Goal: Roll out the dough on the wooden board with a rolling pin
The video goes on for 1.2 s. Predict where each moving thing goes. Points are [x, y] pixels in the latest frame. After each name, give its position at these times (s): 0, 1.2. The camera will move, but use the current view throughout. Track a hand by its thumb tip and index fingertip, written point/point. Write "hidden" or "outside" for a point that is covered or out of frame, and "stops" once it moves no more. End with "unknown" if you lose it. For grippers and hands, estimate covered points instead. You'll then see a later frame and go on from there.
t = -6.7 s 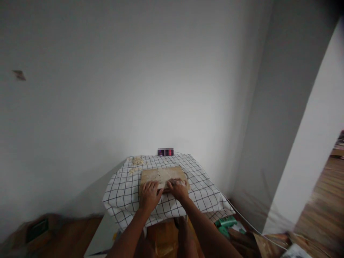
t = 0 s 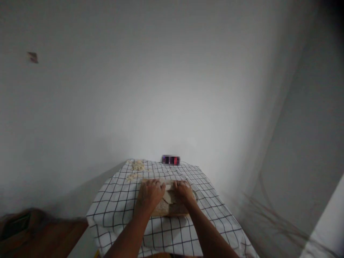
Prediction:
wooden rolling pin: [168, 187] [167, 202]
right hand: [177, 187]/[174, 183] [177, 204]/[173, 199]

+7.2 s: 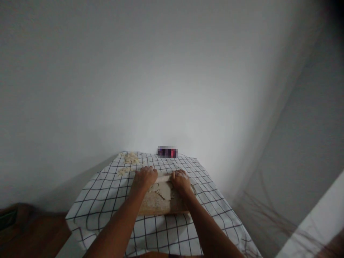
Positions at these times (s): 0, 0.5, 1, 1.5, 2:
wooden rolling pin: [162, 178] [162, 188] [162, 199] [163, 196] [164, 187]
right hand: [174, 175]/[173, 178] [175, 190]/[173, 187] [176, 198]/[173, 198] [176, 194]/[173, 195] [177, 182]/[174, 177]

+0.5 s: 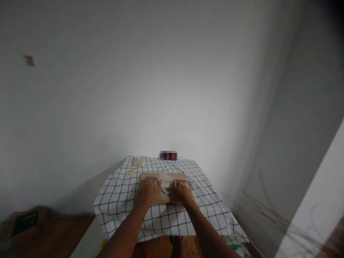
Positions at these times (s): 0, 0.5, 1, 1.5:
wooden rolling pin: [165, 185] [165, 193] [166, 191] [166, 184]
right hand: [176, 187]/[174, 185] [176, 191]/[174, 193] [176, 189]/[174, 190] [177, 180]/[175, 177]

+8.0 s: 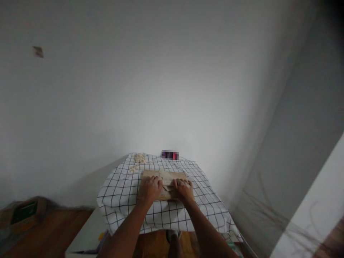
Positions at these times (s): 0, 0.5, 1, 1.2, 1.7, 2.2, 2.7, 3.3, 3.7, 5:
wooden rolling pin: [167, 183] [167, 191] [180, 178] [187, 167] [182, 170] [182, 170] [182, 171] [175, 173] [168, 186] [169, 180]
right hand: [176, 185]/[174, 182] [177, 191]/[176, 190] [185, 187]/[184, 188] [186, 173]/[186, 179] [181, 176]/[181, 177] [182, 175]/[181, 177] [182, 175]/[181, 178] [177, 178]/[178, 182] [176, 189]/[176, 190] [178, 175]/[176, 174]

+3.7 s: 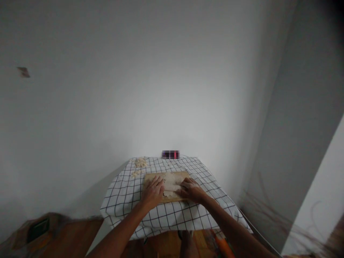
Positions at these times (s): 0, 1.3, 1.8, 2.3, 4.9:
wooden rolling pin: [170, 188] [172, 181] [172, 185] [171, 191] [166, 178]
left hand: [162, 186]/[166, 181] [165, 175]/[165, 173] [165, 182]/[166, 179] [164, 194]/[165, 187] [160, 168]/[158, 171]
right hand: [180, 189]/[180, 190] [181, 174]/[179, 173] [181, 184]/[179, 183] [183, 190]/[179, 188] unknown

